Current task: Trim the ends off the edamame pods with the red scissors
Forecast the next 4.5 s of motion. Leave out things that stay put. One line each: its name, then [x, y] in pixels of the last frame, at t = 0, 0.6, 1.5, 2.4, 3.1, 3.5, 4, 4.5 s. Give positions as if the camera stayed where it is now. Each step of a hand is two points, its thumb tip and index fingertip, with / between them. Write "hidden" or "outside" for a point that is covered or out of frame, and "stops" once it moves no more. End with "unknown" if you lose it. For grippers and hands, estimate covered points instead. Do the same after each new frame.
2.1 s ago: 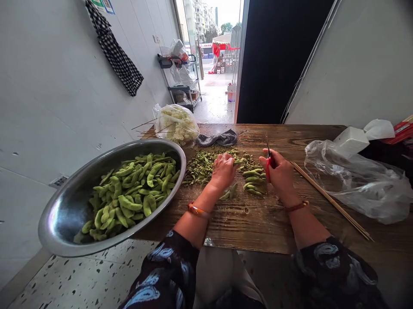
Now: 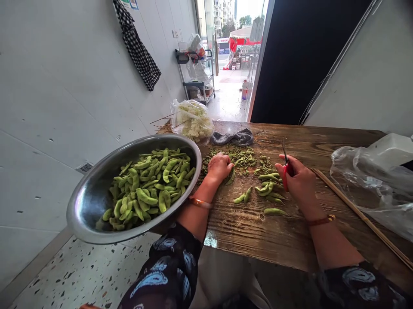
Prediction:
red scissors: [285, 168] [286, 168] [285, 166] [284, 169] [282, 167] [280, 171] [300, 162] [278, 170]
pile of pod trimmings: [237, 160] [238, 163] [238, 160] [234, 163] [225, 161] stops
green edamame pod: hidden hidden hidden hidden [226, 152] [251, 163] [260, 178] hidden
left hand: [232, 164]/[231, 165] [231, 150]/[232, 149] [224, 159]/[225, 159] [245, 165]/[240, 165] [236, 154]/[238, 154] [265, 163]/[264, 165] [275, 181]/[273, 180] [272, 173]/[271, 174]
right hand: [277, 165]/[281, 156] [276, 166]/[280, 158] [276, 164]/[279, 155] [273, 167]/[277, 158] [274, 167]/[278, 158] [269, 170]/[267, 161] [287, 161]/[285, 154] [267, 174]/[265, 160]

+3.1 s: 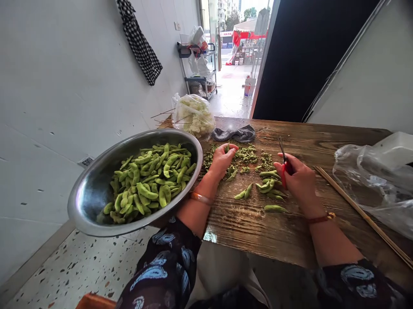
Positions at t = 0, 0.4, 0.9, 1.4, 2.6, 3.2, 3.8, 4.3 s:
red scissors: [284, 164] [281, 168] [303, 159] [279, 167] [271, 171] [270, 172] [269, 172] [267, 174]
green edamame pod: [227, 149] [252, 159] [261, 175] hidden [251, 161] [251, 162] [250, 162] [251, 165]
left hand: [237, 150]/[239, 150] [266, 160]/[265, 162] [276, 177]/[274, 176] [273, 169]/[272, 170] [265, 162]/[265, 163] [266, 164]/[265, 166] [265, 165]/[265, 167] [262, 167]/[262, 169]
right hand: [275, 164]/[279, 155] [270, 167]/[269, 158] [289, 158]/[287, 151] [268, 170]/[266, 157] [262, 176]/[265, 161] [261, 177]/[262, 163] [261, 177]/[260, 165] [260, 180]/[259, 169]

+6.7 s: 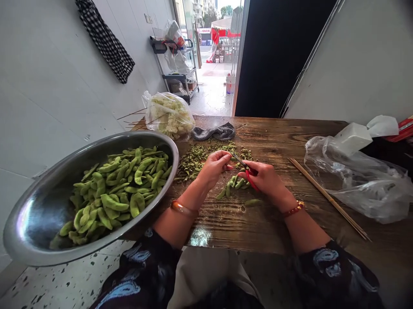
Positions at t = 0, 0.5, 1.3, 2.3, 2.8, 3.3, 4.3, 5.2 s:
red scissors: [246, 169] [253, 167] [253, 166] [246, 169] [245, 170] [249, 167] [246, 169] [253, 165]
green edamame pod: hidden [232, 181] [231, 175] [230, 163] [229, 164] [226, 167] [232, 160] hidden
left hand: [233, 156]/[231, 158] [238, 169]/[236, 172] [238, 168]/[236, 166] [244, 166]/[242, 166] [243, 166]/[239, 168] [235, 159]/[232, 161] [234, 156]/[231, 158] [238, 177]/[238, 179]
right hand: [239, 175]/[240, 164] [244, 168]/[247, 157] [244, 167]/[246, 158] [238, 176]/[239, 162] [239, 176]/[239, 165] [241, 172]/[243, 161] [239, 175]/[241, 164] [245, 166]/[247, 157]

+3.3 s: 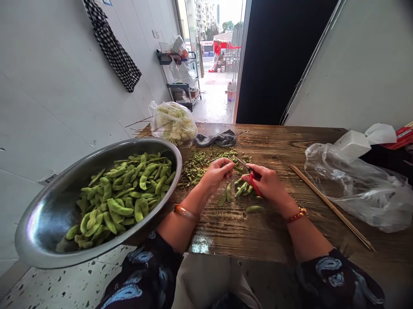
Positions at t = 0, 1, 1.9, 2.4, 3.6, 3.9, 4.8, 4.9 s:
left hand: [237, 165]/[234, 167] [235, 162]/[233, 164] [240, 183]/[239, 185] [239, 167]/[237, 164] [241, 171]/[240, 174] [239, 170]/[236, 168] [239, 165]/[233, 165] [240, 166]/[234, 166]

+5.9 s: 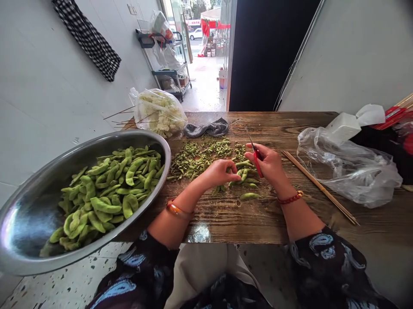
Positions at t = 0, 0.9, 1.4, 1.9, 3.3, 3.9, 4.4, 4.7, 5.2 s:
red scissors: [255, 154] [247, 160] [240, 165] [241, 167] [241, 162] [246, 159] [251, 155] [249, 156] [241, 164]
green edamame pod: [240, 174] [223, 160] [225, 161] [223, 161] [218, 154] [216, 160] hidden hidden hidden
green edamame pod: hidden hidden hidden hidden hidden hidden [233, 172] [230, 166] [220, 158]
left hand: [241, 178]/[237, 176] [233, 158]/[236, 161] [238, 165]/[239, 165] [237, 164]/[235, 166] [228, 154]/[224, 155] [224, 149]/[219, 154] [237, 175]/[238, 172] [239, 170]/[237, 170] [236, 158]/[233, 160]
right hand: [245, 154]/[247, 147] [239, 164]/[240, 153] [234, 173]/[233, 159] [234, 174]/[233, 164] [232, 169]/[235, 155] [237, 162]/[240, 152] [242, 157]/[245, 147] [241, 158]/[243, 149] [232, 172]/[233, 158]

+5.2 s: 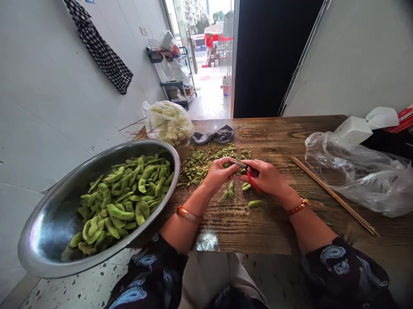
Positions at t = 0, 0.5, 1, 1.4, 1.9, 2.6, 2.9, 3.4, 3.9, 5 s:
green edamame pod: [231, 188] [231, 188] [231, 188] [231, 188] [231, 188] [231, 188] [231, 188] hidden hidden [229, 166]
left hand: [243, 165]/[241, 166] [244, 167]/[242, 168] [243, 169]/[240, 170] [235, 160]/[228, 161] [237, 164]/[231, 163] [236, 164]/[231, 165] [232, 160]/[230, 163] [235, 185]/[228, 184] [233, 182]/[231, 183] [243, 168]/[240, 169]
right hand: [240, 178]/[240, 164] [239, 179]/[239, 166] [241, 180]/[239, 169] [242, 172]/[244, 161] [241, 174]/[243, 161] [240, 175]/[242, 172] [243, 170]/[245, 164] [245, 166]/[245, 160] [244, 167]/[245, 160] [238, 179]/[239, 166]

